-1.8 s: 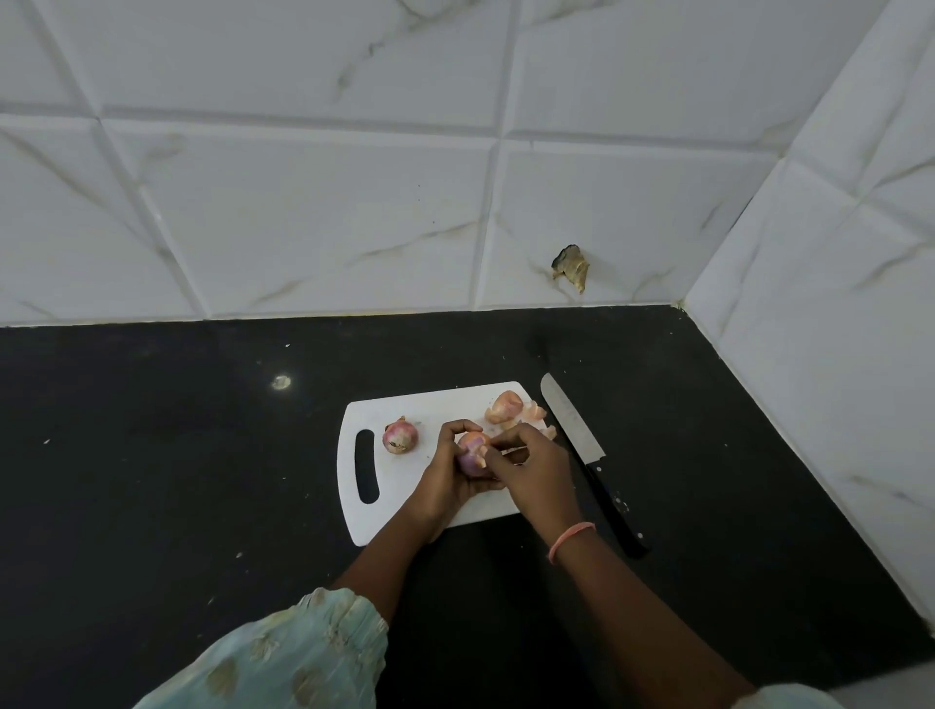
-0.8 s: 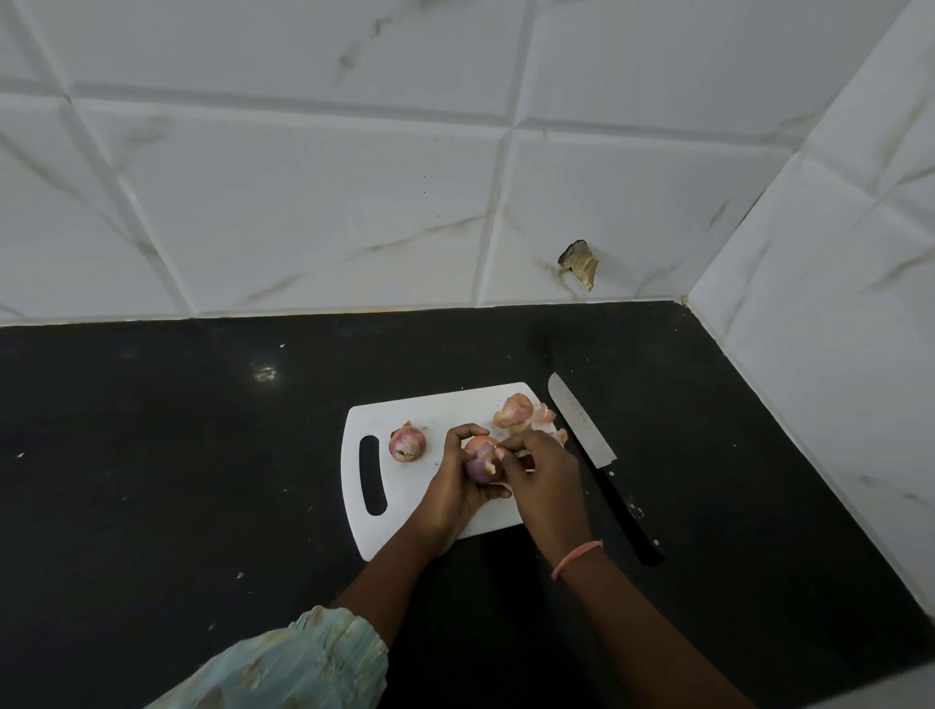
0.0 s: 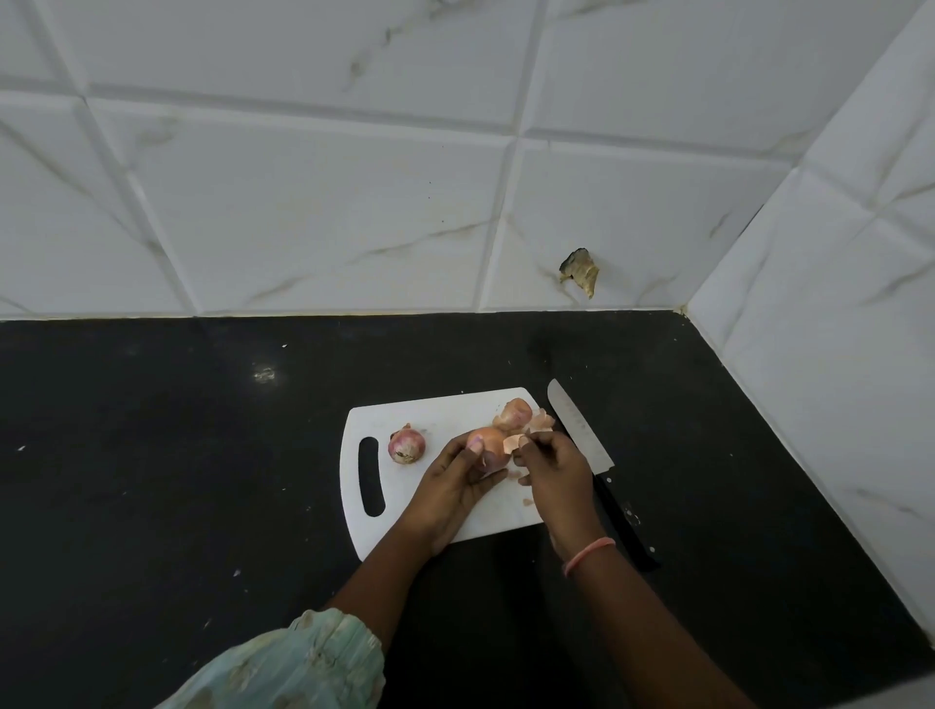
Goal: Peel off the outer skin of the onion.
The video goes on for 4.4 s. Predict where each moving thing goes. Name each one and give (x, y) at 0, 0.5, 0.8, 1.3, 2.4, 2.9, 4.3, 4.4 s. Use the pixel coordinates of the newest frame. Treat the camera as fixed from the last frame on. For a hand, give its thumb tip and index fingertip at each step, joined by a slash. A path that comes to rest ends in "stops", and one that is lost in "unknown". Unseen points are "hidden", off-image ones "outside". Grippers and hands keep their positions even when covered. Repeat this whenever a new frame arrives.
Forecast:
left hand: (476, 441)/(493, 438) (483, 443)/(492, 437) (489, 451)/(494, 442) (481, 446)/(493, 437) (486, 452)/(480, 447) stops
right hand: (524, 440)/(520, 440) (509, 445)/(510, 442) (506, 443)/(511, 442) (538, 449)/(539, 451) (500, 445)/(500, 453) (496, 449)/(501, 437) (497, 449)/(502, 449) (498, 449)/(503, 446)

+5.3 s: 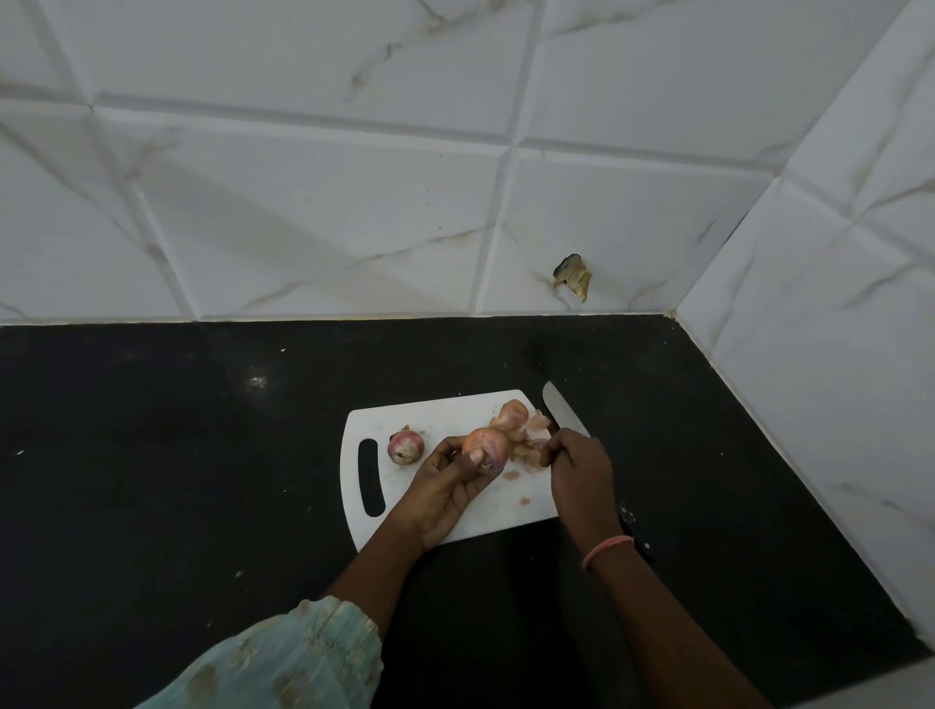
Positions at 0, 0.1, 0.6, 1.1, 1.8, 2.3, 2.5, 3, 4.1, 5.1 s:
kitchen knife with black handle: (595, 471) (595, 471) (608, 477) (613, 479) (628, 495) (540, 483) (534, 488) (531, 485) (531, 471) (530, 468)
left hand: (484, 450)/(481, 445) (483, 451)/(483, 438) (495, 471)/(495, 442) (504, 471)/(497, 442) (503, 477)/(490, 448) (498, 483)/(487, 451) (497, 483)/(486, 452) (496, 483)/(485, 453) (498, 484)/(485, 451) (495, 475)/(486, 446)
right hand: (561, 450)/(542, 456) (563, 441)/(558, 448) (612, 477)/(604, 502) (610, 481)/(603, 481) (626, 508)/(631, 513) (540, 496)/(534, 504) (536, 501)/(532, 528) (538, 484)/(536, 532) (538, 468)/(537, 512) (534, 468)/(524, 508)

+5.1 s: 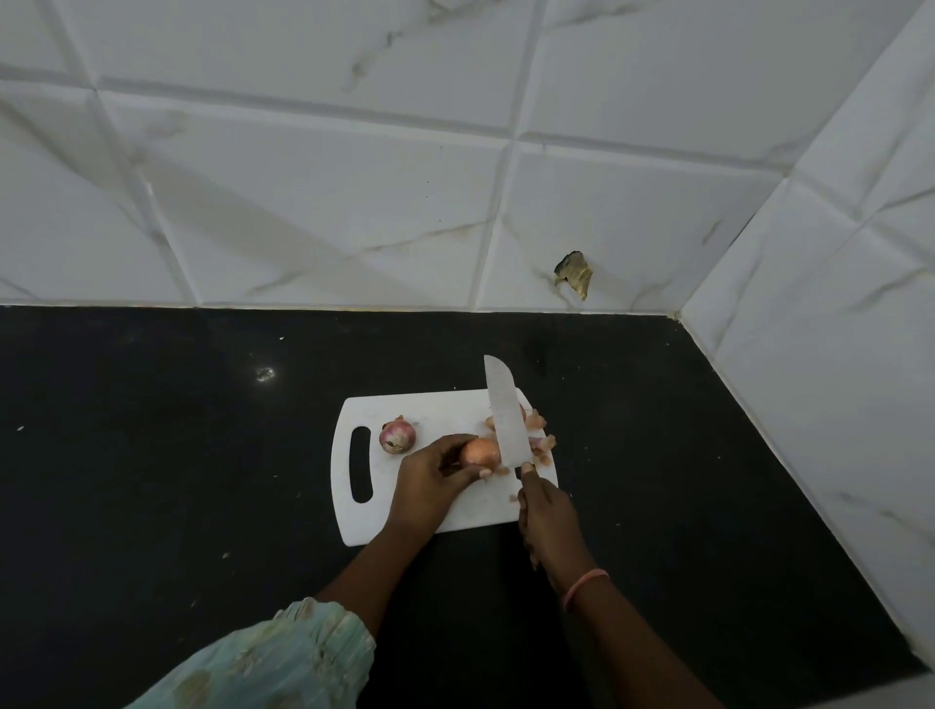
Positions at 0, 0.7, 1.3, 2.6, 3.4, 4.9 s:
kitchen knife with black handle: (517, 462) (510, 458) (505, 463) (521, 456) (601, 476) (601, 476)
left hand: (484, 469)/(477, 439) (482, 468)/(476, 439) (486, 473)/(478, 439) (490, 479)/(478, 446) (461, 444)/(472, 439) (453, 427)/(477, 453)
right hand: (524, 464)/(512, 502) (519, 460)/(515, 506) (514, 466)/(509, 513) (531, 459)/(517, 499) (490, 463)/(491, 439) (491, 453)/(489, 463)

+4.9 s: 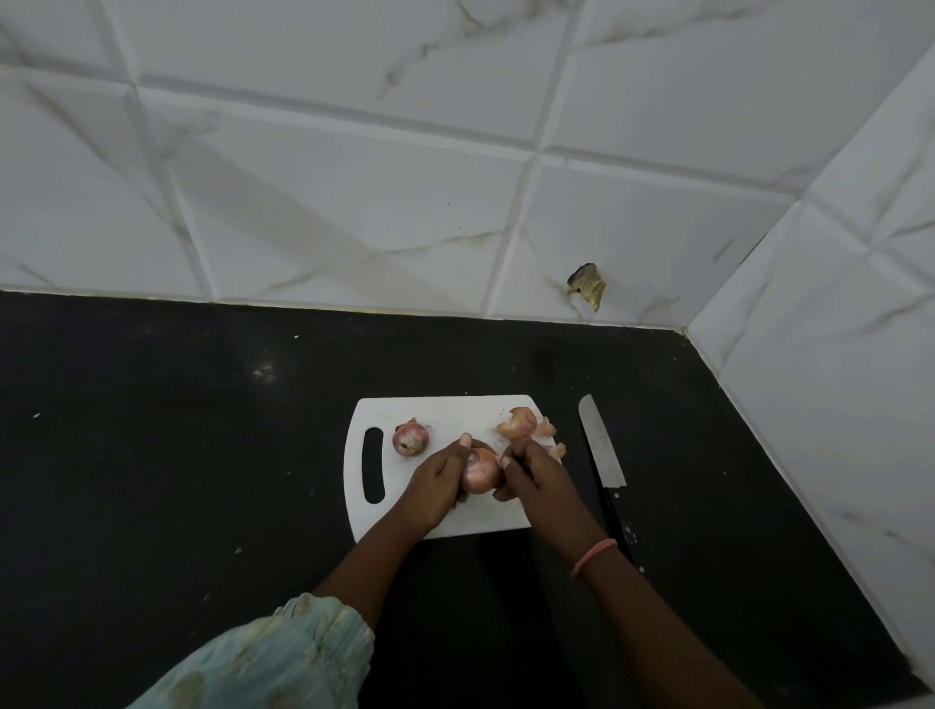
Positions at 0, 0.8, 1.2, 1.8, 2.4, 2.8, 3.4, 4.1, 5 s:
left hand: (467, 432)/(489, 458) (475, 444)/(482, 439) (483, 454)/(489, 444) (469, 454)/(482, 447) (453, 442)/(470, 447) (455, 442)/(470, 450) (458, 438)/(476, 454) (467, 419)/(478, 464) (484, 483)/(483, 440)
right hand: (505, 459)/(502, 469) (492, 458)/(495, 460) (496, 453)/(494, 458) (489, 462)/(479, 440) (470, 479)/(479, 459) (475, 477)/(487, 470) (486, 464)/(484, 458) (501, 460)/(499, 462) (487, 463)/(493, 454)

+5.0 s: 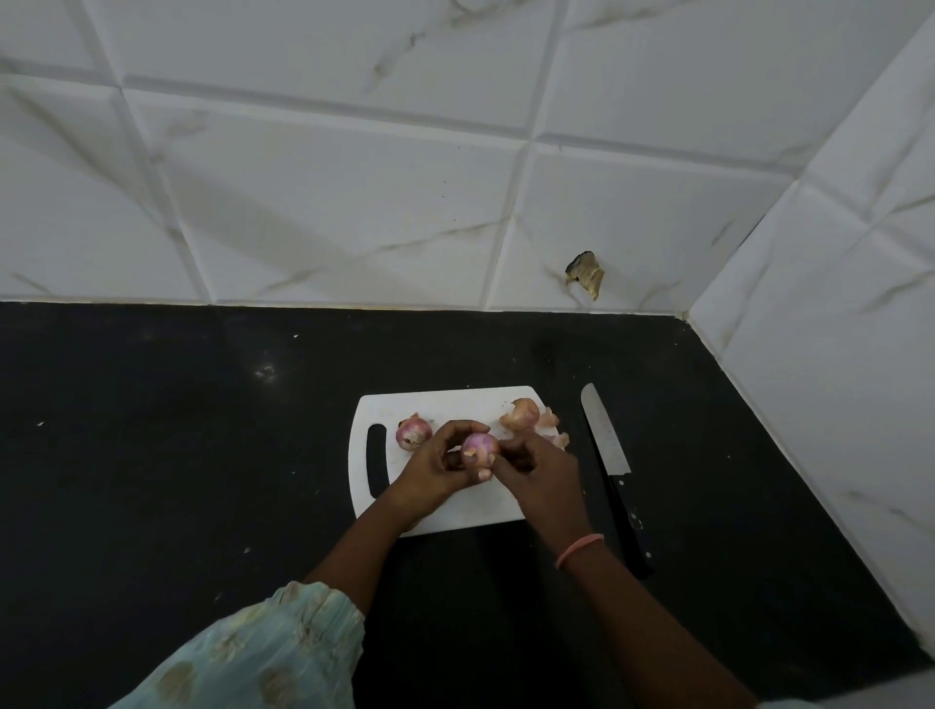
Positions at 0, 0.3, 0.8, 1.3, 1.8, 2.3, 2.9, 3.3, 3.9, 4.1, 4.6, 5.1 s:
left hand: (489, 475)/(486, 433) (488, 474)/(484, 434) (487, 473)/(481, 432) (490, 480)/(480, 437) (487, 482)/(479, 438) (488, 482)/(479, 439) (489, 481)/(479, 437) (489, 482)/(479, 438) (491, 478)/(478, 435) (495, 479)/(474, 437) (495, 475)/(471, 436) (480, 449)/(474, 424)
right hand: (492, 456)/(497, 447) (491, 449)/(495, 453) (492, 449)/(497, 448) (494, 452)/(496, 454) (486, 449)/(489, 458) (485, 449)/(492, 460) (485, 452)/(490, 454) (492, 452)/(492, 462) (510, 458)/(498, 454) (520, 445)/(502, 451) (492, 451)/(490, 448) (550, 467)/(538, 467)

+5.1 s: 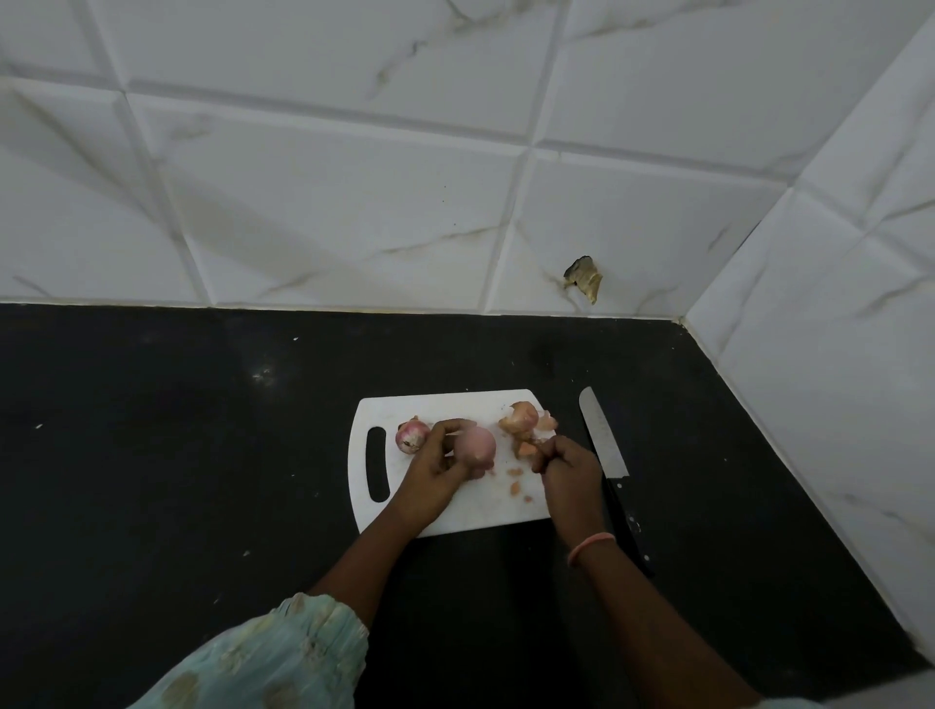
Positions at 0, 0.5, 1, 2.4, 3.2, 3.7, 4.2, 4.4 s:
small red onion: (475, 447) (474, 451) (482, 466) (484, 462) (486, 453) (486, 447) (494, 446) (494, 450)
left hand: (479, 452)/(473, 427) (460, 425)/(484, 477) (471, 432)/(484, 487) (485, 428)/(499, 467) (479, 420)/(493, 482) (477, 424)/(489, 470) (495, 451)/(487, 436) (499, 459)/(485, 445)
right hand: (548, 469)/(537, 470) (512, 460)/(510, 445) (479, 473)/(485, 449) (497, 452)/(489, 435) (504, 468)/(509, 467) (504, 458)/(509, 436) (508, 463)/(510, 432) (505, 455)/(512, 438)

